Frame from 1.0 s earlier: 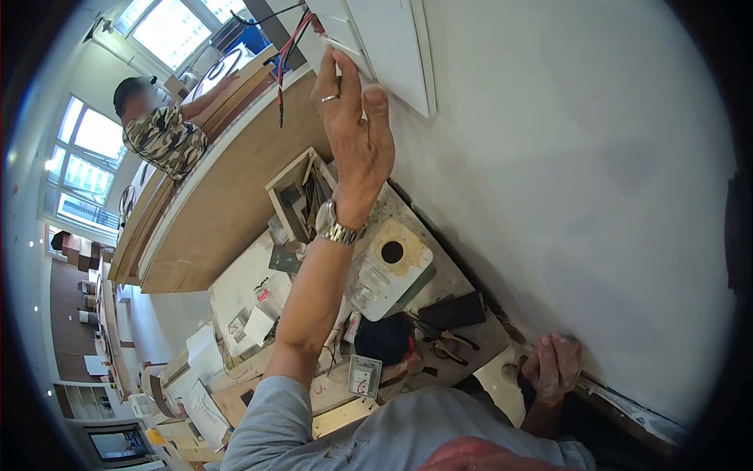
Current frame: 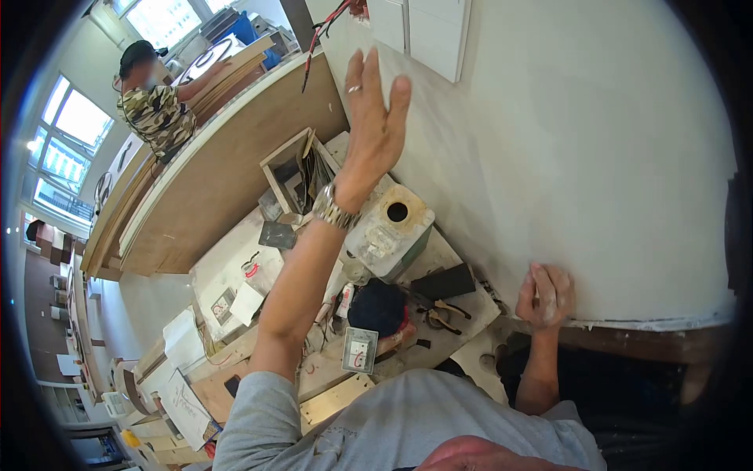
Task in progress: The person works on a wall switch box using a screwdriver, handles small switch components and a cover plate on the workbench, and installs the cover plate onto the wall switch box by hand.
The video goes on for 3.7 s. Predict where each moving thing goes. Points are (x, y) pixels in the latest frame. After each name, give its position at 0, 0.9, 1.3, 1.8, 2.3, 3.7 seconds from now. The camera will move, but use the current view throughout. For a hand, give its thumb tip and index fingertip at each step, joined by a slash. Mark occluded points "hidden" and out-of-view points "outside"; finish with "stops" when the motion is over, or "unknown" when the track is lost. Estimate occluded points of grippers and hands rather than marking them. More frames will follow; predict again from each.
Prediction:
left hand: (412, 88)/(371, 55) (271, 422)/(282, 417) (270, 431)/(282, 425) (277, 453)/(287, 449) (277, 450)/(287, 448) unknown
right hand: (528, 274)/(530, 264) (280, 109)/(291, 101) (329, 75)/(332, 49) (343, 72)/(358, 41) (287, 37)/(301, 17) (335, 428)/(337, 420)

